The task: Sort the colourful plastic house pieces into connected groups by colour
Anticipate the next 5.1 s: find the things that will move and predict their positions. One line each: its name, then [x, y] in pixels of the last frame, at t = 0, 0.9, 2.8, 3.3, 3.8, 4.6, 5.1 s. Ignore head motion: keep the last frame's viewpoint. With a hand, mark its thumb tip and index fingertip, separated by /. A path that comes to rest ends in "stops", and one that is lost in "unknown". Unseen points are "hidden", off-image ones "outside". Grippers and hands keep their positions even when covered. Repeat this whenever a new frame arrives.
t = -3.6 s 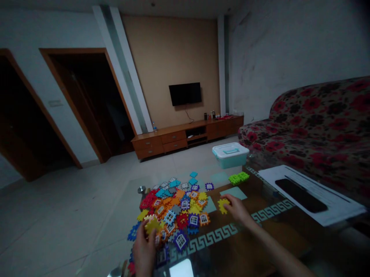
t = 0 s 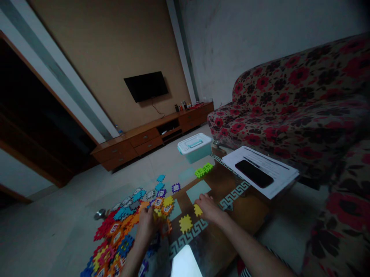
yellow plastic tile: [198, 209] [200, 212] [217, 178] [217, 178] hidden hidden hidden
yellow plastic tile: [186, 224] [188, 223] [210, 183] [210, 183] hidden hidden hidden
yellow plastic tile: hidden hidden [167, 206] [169, 212] [214, 178] stops
left hand: [162, 212]/[158, 205] [185, 233]/[185, 218] [159, 220]/[162, 216] [159, 222]/[160, 218] [160, 222]/[159, 215] [194, 192]/[195, 182] [210, 184]/[211, 177]
right hand: [204, 214]/[197, 208] [207, 216]/[196, 207] [171, 211]/[165, 206] [172, 214]/[165, 208] [218, 180]/[208, 176] unknown

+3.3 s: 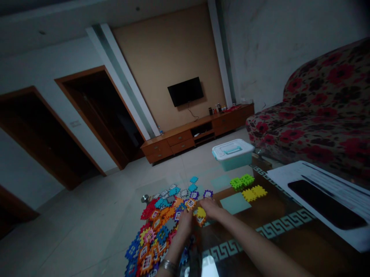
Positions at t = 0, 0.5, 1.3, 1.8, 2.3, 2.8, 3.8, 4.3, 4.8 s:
yellow plastic tile: [201, 213] [254, 191] [256, 192] stops
yellow plastic tile: hidden hidden [233, 193] [238, 195] [242, 196] [247, 198] stops
left hand: [192, 220]/[193, 216] [192, 220]/[192, 213] [230, 201]/[231, 190] [250, 197]/[250, 188] [249, 198]/[247, 190] [229, 203]/[228, 192] [140, 246]/[146, 233] [144, 240]/[147, 234] [139, 237]/[144, 229]
right hand: [205, 217]/[198, 208] [262, 195]/[247, 187] unknown

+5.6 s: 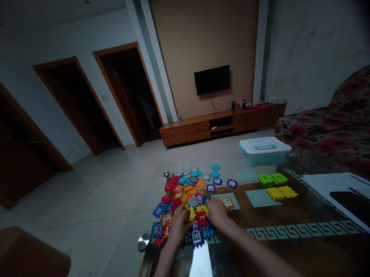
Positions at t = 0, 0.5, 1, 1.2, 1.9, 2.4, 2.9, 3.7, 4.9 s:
yellow plastic tile: [202, 209] [203, 206] [266, 194] [290, 186] [286, 185] [290, 190] stops
yellow plastic tile: [190, 213] [194, 214] [198, 207] [210, 204] [267, 189] [272, 190] [276, 191] stops
left hand: [189, 227]/[190, 212] [188, 221]/[192, 210] [200, 211]/[198, 202] [212, 211]/[210, 201] [272, 195]/[273, 185] [281, 191]/[280, 184] [225, 208]/[229, 197] [179, 217]/[182, 210] [184, 212]/[186, 208]
right hand: [207, 213]/[207, 206] [206, 213]/[205, 202] [272, 202]/[261, 188] [300, 194]/[285, 180] [302, 191]/[284, 176] [316, 200]/[298, 184] [271, 206]/[259, 199] unknown

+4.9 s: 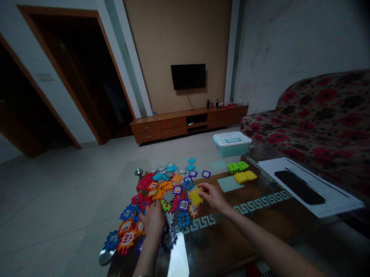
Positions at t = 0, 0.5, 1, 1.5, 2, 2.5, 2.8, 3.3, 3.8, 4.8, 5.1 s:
yellow plastic tile: [195, 197] [238, 196] [234, 200] [221, 208] [217, 227] [219, 225] [231, 211] [255, 191] [252, 185] [248, 173] [247, 173]
yellow plastic tile: hidden hidden [155, 198] [223, 227] hidden hidden hidden hidden hidden hidden [249, 185]
left hand: [158, 210]/[161, 206] [163, 207]/[161, 204] [157, 202]/[151, 191] [216, 233]/[221, 218] [174, 210]/[177, 206] [162, 213]/[164, 205] [160, 212]/[164, 206] [162, 208]/[164, 201] [163, 205]/[164, 202] [251, 196]/[253, 190] [252, 192]/[251, 182]
right hand: [201, 194]/[197, 190] [244, 199]/[239, 191] [237, 206]/[231, 192] [225, 214]/[215, 199] [225, 234]/[211, 224] [228, 232]/[214, 219] [239, 217]/[226, 203] [260, 197]/[254, 188] unknown

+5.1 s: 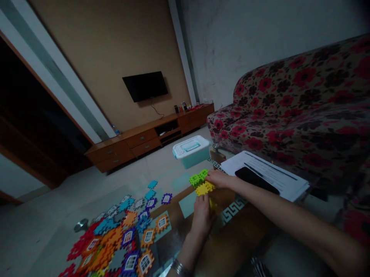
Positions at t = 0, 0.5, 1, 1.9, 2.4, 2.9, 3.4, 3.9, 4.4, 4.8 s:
yellow plastic tile: [210, 203] [206, 197] [203, 192] stops
purple window tile: [166, 199] [166, 199] [166, 199] [166, 206] [201, 223] [220, 201] stops
purple window tile: [151, 203] [151, 203] [151, 203] [154, 205] [179, 203] [196, 206] [214, 209] [214, 209] [214, 209] hidden
purple window tile: [128, 236] [128, 236] [128, 236] [128, 236] [128, 236] [128, 236] hidden hidden hidden [150, 227]
left hand: [212, 214]/[211, 199] [204, 192]/[204, 187] [200, 213]/[202, 203] [155, 207]/[151, 204] [177, 210]/[179, 203] [212, 217]/[215, 210] [140, 230]/[146, 221] [124, 249]/[134, 236] [117, 246]/[122, 235] [144, 241]/[150, 224]
right hand: [213, 184]/[208, 182] [219, 180]/[211, 177] [219, 195]/[211, 192] [164, 210]/[165, 203] [205, 231]/[200, 218] [228, 202]/[217, 198] [179, 211]/[172, 214] [150, 222]/[141, 217] [149, 233]/[142, 225] [196, 212]/[186, 201]

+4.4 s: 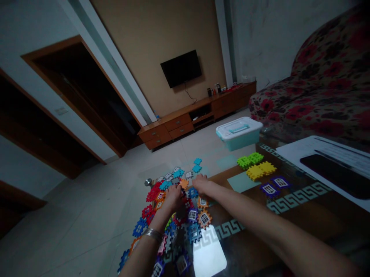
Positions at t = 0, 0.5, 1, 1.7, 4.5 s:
purple window tile: hidden [246, 181] [290, 176] [285, 182] [273, 186]
purple window tile: hidden [206, 190] [274, 183] [275, 186] [263, 190]
left hand: [180, 198]/[182, 192] [203, 199]/[205, 188] [271, 195]/[267, 183] [273, 196]/[268, 185] unknown
right hand: [202, 195]/[195, 188] [252, 187]/[240, 176] [295, 184]/[276, 174] [291, 186]/[274, 181] [219, 245]/[212, 237]

